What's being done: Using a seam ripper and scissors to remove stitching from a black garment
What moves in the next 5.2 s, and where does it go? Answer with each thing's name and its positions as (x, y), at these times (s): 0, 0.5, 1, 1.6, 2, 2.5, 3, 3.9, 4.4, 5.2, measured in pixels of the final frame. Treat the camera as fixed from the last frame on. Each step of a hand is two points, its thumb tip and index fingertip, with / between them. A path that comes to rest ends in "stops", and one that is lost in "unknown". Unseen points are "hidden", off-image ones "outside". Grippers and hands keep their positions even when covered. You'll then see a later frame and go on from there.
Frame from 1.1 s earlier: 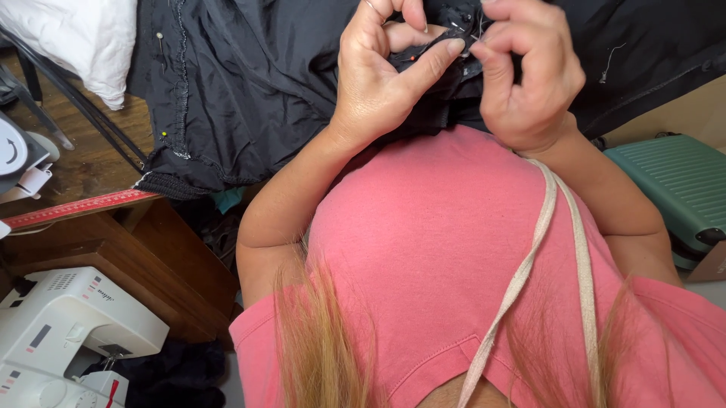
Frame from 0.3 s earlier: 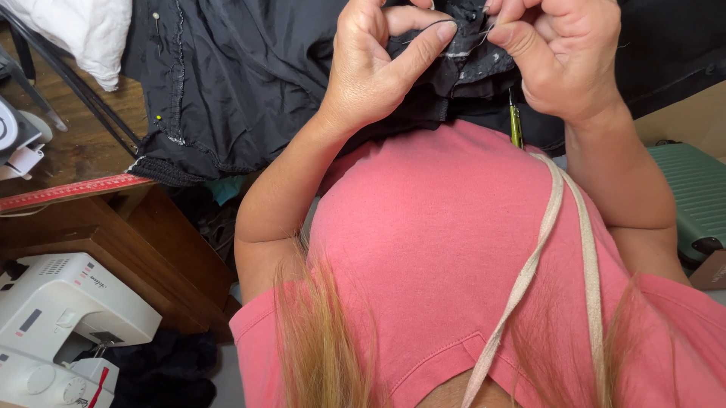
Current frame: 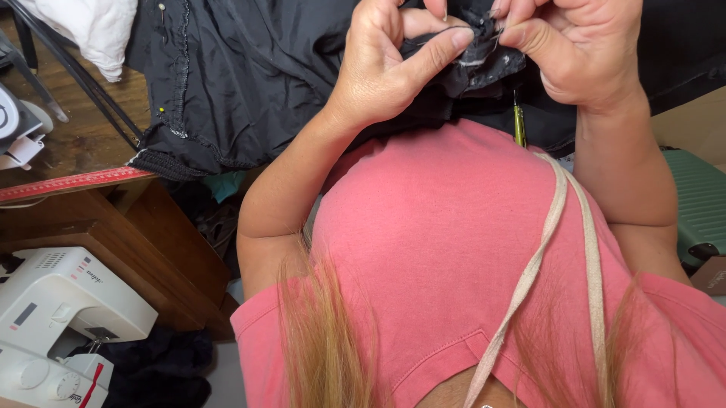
black garment: (312, 62) (320, 62) (323, 55) (338, 56) (345, 55) (350, 57) (342, 57) (339, 50) (340, 57) (315, 58)
left hand: (469, 35)/(438, 17) (462, 49)/(455, 6) (487, 67)/(499, 37) (487, 42)/(484, 1) (493, 37)/(495, 12) (499, 37)/outside (501, 35)/(505, 36) (522, 133)/(487, 38) (475, 63)/(465, 28) (466, 59)/(465, 77)
right hand: (496, 17)/(511, 31) (513, 77)/outside (496, 76)/outside (546, 30)/(542, 42) (545, 32)/(551, 58) (549, 32)/(560, 53) (524, 32)/(527, 33) (490, 40)/(517, 31) (485, 54)/(501, 42) (492, 38)/(487, 54)

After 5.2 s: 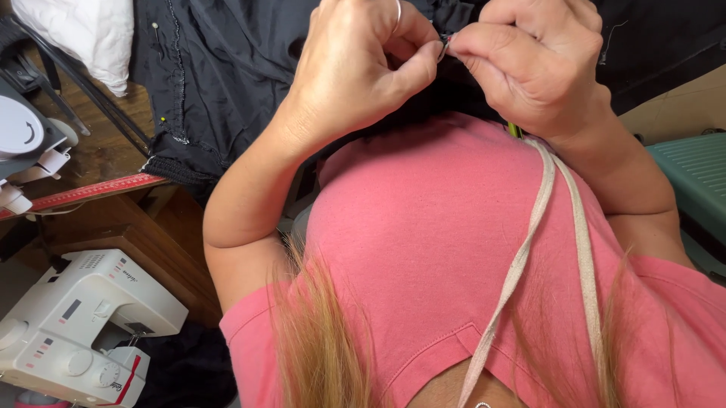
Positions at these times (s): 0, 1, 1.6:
black garment: (284, 59) (312, 63) (421, 26)
left hand: (429, 48)/(432, 66) (451, 70)/(479, 3) (403, 32)/outside
right hand: (460, 25)/(456, 41) (506, 81)/outside outside

